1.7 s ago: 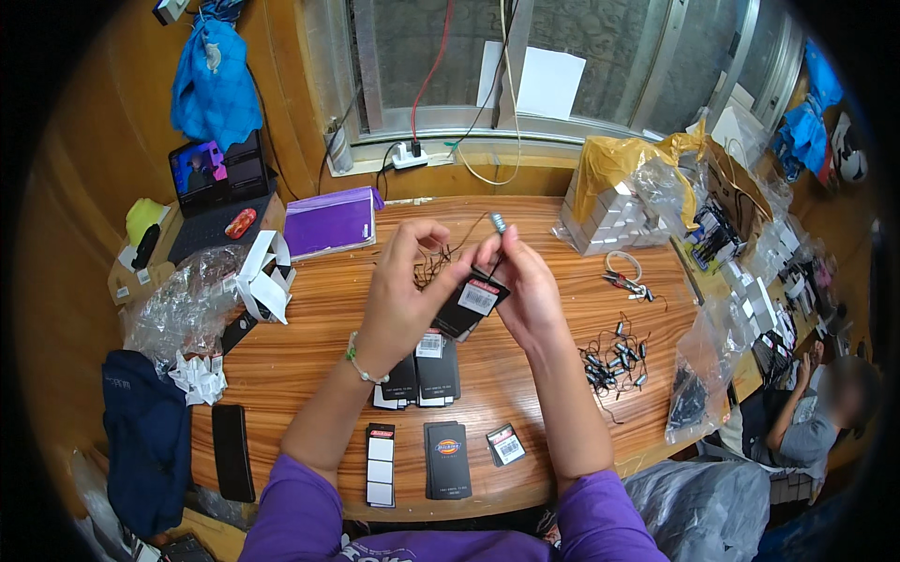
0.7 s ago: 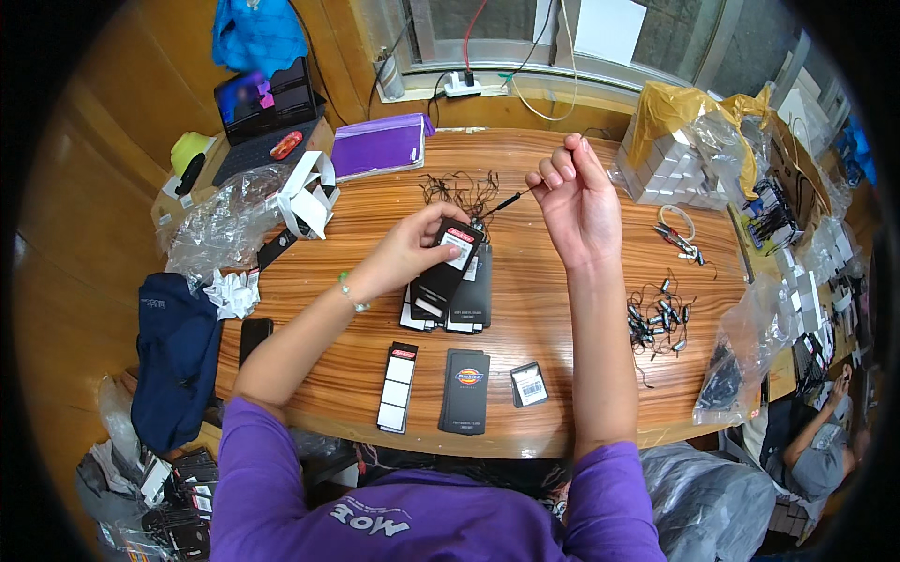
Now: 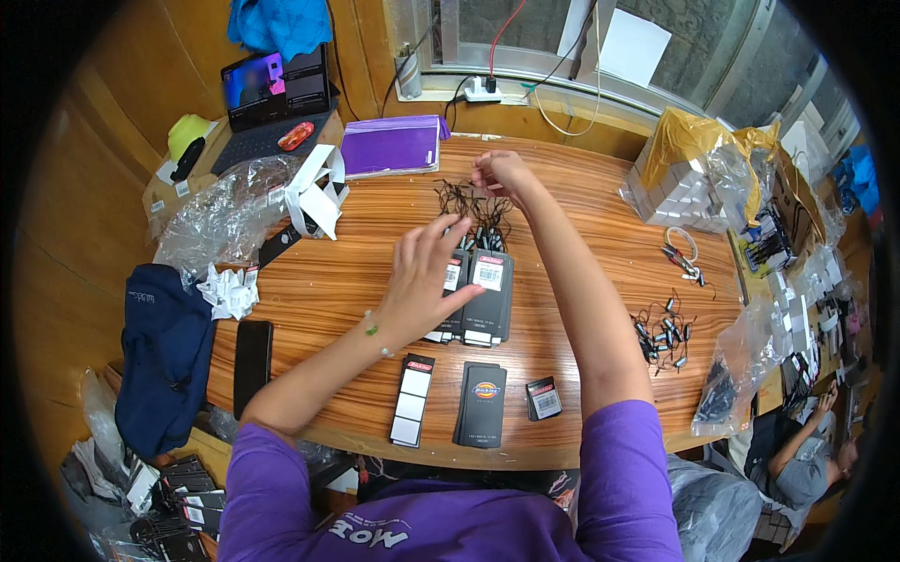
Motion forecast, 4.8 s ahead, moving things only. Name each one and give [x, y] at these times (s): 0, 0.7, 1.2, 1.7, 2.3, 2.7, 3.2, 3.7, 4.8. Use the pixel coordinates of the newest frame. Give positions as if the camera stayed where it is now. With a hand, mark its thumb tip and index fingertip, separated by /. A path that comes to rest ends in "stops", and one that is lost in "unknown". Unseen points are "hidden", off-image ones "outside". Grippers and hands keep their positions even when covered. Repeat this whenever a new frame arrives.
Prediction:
black Dickies logo card: [482, 405] [482, 405] [482, 405] [482, 405] [482, 405] [489, 418] [493, 405] [491, 419] [430, 320]
small barcode tag: [543, 398] [543, 398] [540, 398] [544, 396] [565, 390] [567, 389] [567, 388] [569, 387] [575, 384]
left hand: [476, 289]/[466, 224] [475, 428]/[486, 372] [472, 428]/[488, 367] [471, 429]/[477, 379] [476, 432]/[482, 377] [480, 439]/[489, 384] [500, 402]/[500, 365] [492, 410]/[494, 388] [421, 261]/[433, 242]
right hand: [478, 160]/[474, 164] [557, 373]/[559, 358] [538, 391]/[542, 379] [537, 388]/[547, 381] [572, 385]/[577, 387] [573, 383]/[577, 383] [574, 382]/[578, 382] [577, 380]/[579, 379] [581, 375]/[582, 374]

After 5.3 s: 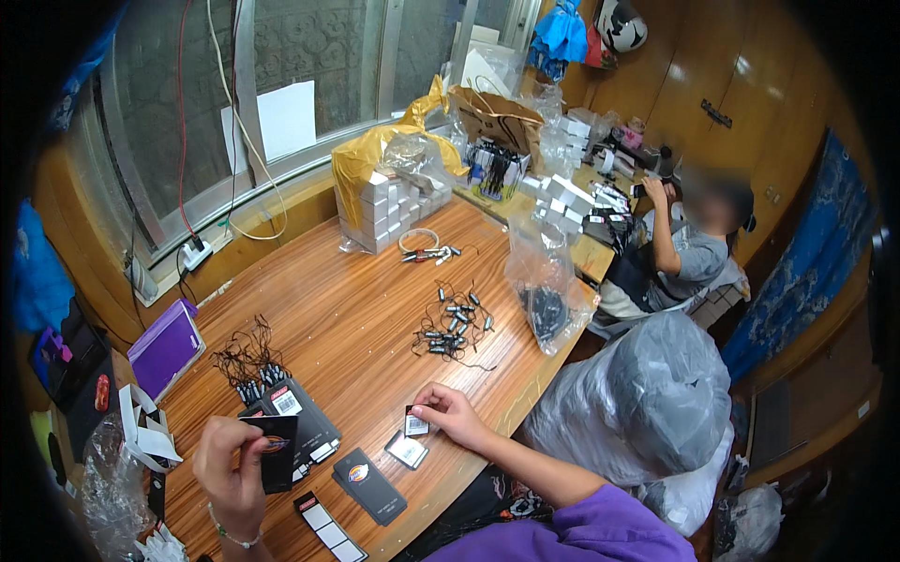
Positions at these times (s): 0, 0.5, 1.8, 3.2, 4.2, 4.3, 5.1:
black Dickies logo card: [273, 451] [303, 439] [284, 455] [275, 440] [151, 400] [157, 401] [286, 442]
small barcode tag: [416, 420] [408, 432] [261, 449] [272, 424] [137, 383] [144, 382] hidden
black cord with plastic seal: hidden hidden hidden [487, 268] [519, 226] [513, 229] [227, 360]
left hand: [261, 438]/[249, 434] [291, 441]/[291, 419] [248, 452]/[217, 428] [249, 421]/[237, 386] [127, 386]/[112, 356] [132, 385]/[117, 355] [272, 435]/[250, 419]
right hand: [415, 410]/[415, 408] [421, 425]/[424, 423] [493, 399]/[477, 376] [495, 253]/[496, 248] [531, 203]/[528, 198] [525, 208]/[521, 205] [250, 394]/[251, 394]

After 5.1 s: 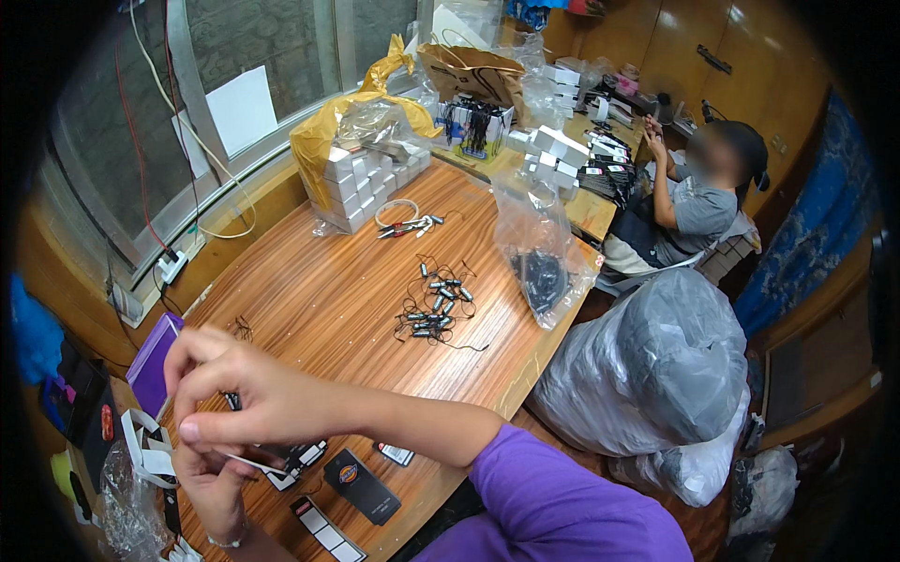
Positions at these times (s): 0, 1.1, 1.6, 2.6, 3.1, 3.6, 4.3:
black Dickies logo card: [253, 464] [279, 448] [266, 452] [234, 437] [206, 388] stops
small barcode tag: hidden hidden hidden [224, 434] [201, 380] stops
black cord with plastic seal: [169, 400] [203, 300] [208, 352] [194, 373] [250, 382] [233, 372] [237, 378]
left hand: [238, 458]/[220, 441] [256, 443]/[244, 426] [240, 451]/[228, 433] [205, 438]/[188, 415] [197, 382]/[171, 358] [205, 376]/[188, 360] [205, 381]/[187, 365]
right hand: [193, 433]/[199, 429] [221, 306]/[226, 343] [229, 353]/[231, 381] [213, 379]/[215, 392] [215, 360]/[223, 357] stops

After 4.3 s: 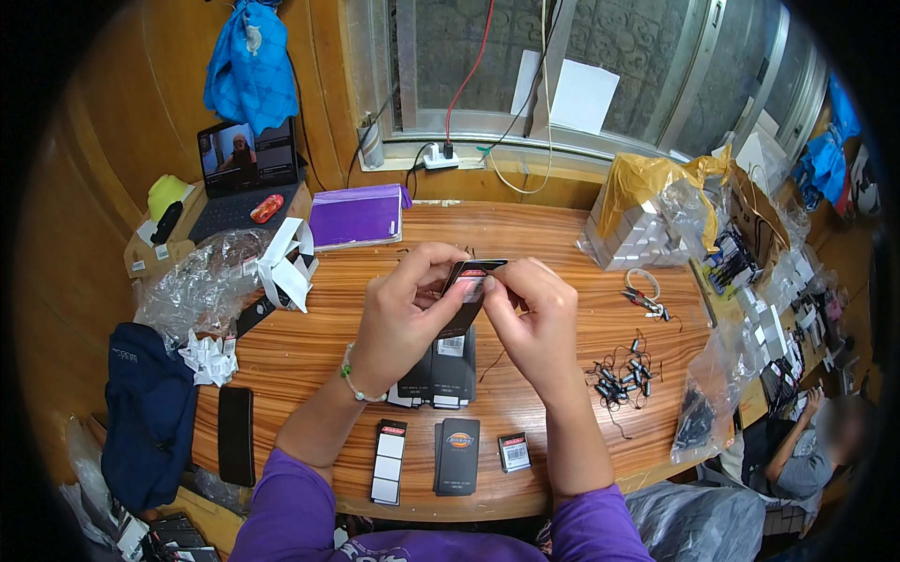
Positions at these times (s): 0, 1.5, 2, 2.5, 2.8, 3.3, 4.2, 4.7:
black Dickies logo card: [464, 298] [471, 272] [493, 294] [514, 315] [542, 380] [607, 336] [614, 358] [543, 336]
small barcode tag: [468, 284] [473, 270] [502, 307] [532, 346] [550, 369] [612, 332] hidden hidden
black cord with plastic seal: [499, 309] [491, 266] [475, 280] [547, 294] [575, 342] [562, 335] [638, 349] hidden
long white-paneled tag: [387, 462] [387, 462] [387, 462] [387, 462] [387, 462] [387, 462] [396, 422] [506, 308]
left hand: [467, 285]/[463, 258] [452, 293]/[458, 267] [452, 300]/[473, 289] [490, 325]/[508, 304] [516, 366]/[523, 327] [402, 380]/[394, 359] [379, 393]/[378, 379] [504, 281]/[503, 260]
right hand: [492, 285]/[498, 289] [482, 269]/[494, 259] [486, 288]/[477, 287] [628, 236]/[616, 233] [631, 243]/[619, 243] [717, 253]/[713, 246] [676, 270]/[677, 226] [536, 274]/[544, 236]

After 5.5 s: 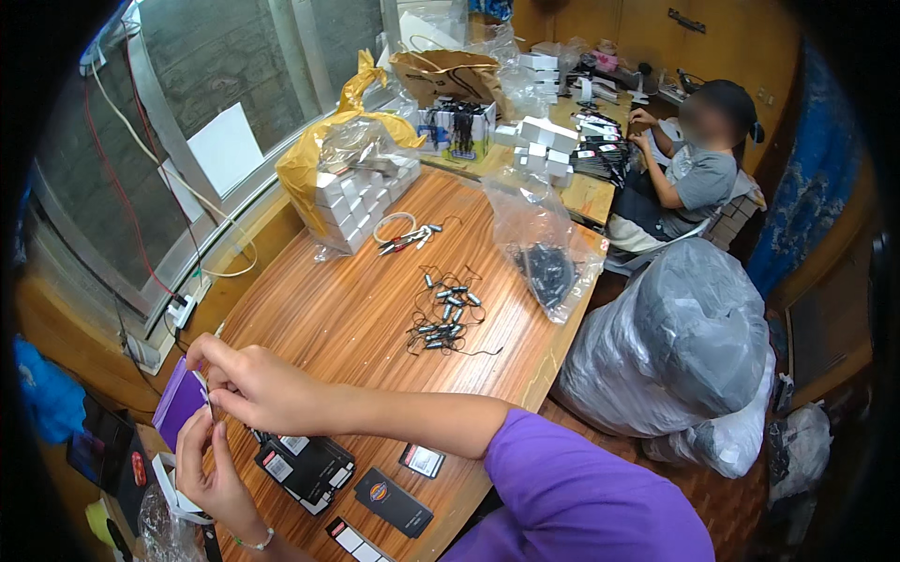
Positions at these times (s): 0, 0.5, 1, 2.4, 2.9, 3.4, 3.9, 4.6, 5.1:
black Dickies logo card: hidden hidden [292, 419] [242, 435] [216, 457] [233, 446] [242, 428] [270, 450] [287, 462]
small barcode tag: hidden hidden hidden [244, 420] [213, 435] hidden hidden hidden hidden
black cord with plastic seal: hidden hidden hidden [245, 336] [220, 399] [223, 399] [225, 398] [199, 431] [202, 443]
long white-paneled tag: [205, 395] [208, 406] [213, 411] [254, 411] [224, 452] [231, 434] hidden hidden hidden
left hand: [211, 426]/[205, 414] [206, 426]/[199, 408] [230, 426]/[226, 405] [277, 398]/[262, 388] [220, 409]/[209, 398] [221, 409]/[212, 396] [224, 411]/[214, 400] [192, 434]/[184, 424] [199, 446]/[194, 439]
right hand: [218, 392]/[197, 366] [209, 395]/[208, 393] [206, 363]/[212, 364] [232, 313]/[217, 288] [229, 380]/[212, 356] [233, 395]/[220, 380] [233, 397]/[219, 380] [209, 431]/[209, 420] [208, 442]/[213, 434]

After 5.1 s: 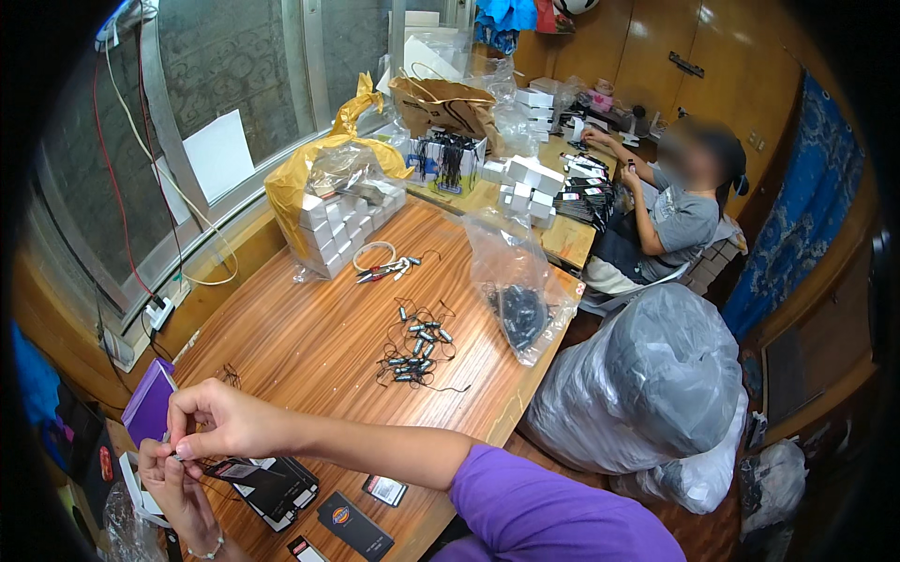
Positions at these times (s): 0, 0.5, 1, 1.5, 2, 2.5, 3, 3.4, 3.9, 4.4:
black Dickies logo card: [256, 481] [226, 433] [214, 464] [247, 492] stops
small barcode tag: hidden [220, 417] [207, 445] [232, 478] stops
black cord with plastic seal: [174, 452] [198, 351] [203, 366] [216, 427] hidden hidden hidden hidden hidden hidden
black Dickies logo card: [354, 527] [354, 527] [354, 527] [354, 527] [354, 527] [354, 526] [363, 532] [337, 528] [318, 502] [274, 492]
small barcode tag: [384, 489] [384, 489] [384, 489] [384, 489] [384, 489] [382, 485] [363, 516] [325, 519] [317, 491] [271, 485]
black cord with plastic seal: hidden hidden hidden hidden hidden hidden hidden hidden [454, 327] [309, 376]
left hand: [171, 454]/[166, 446] [204, 404]/[170, 379] [212, 420]/[202, 405] [234, 465]/[222, 459] [281, 502]/[255, 482] [365, 525]/[328, 496] [350, 520]/[337, 501] [316, 516]/[311, 498] [310, 479]/[314, 462] [265, 476]/[271, 467]
right hand: [181, 453]/[186, 446] [200, 350]/[201, 359] [203, 353]/[193, 354] [187, 384]/[185, 389] [218, 380]/[219, 373] [385, 478]/[373, 467] [364, 505]/[355, 483] [415, 378]/[410, 369] [451, 318]/[459, 317] [310, 365]/[299, 347]

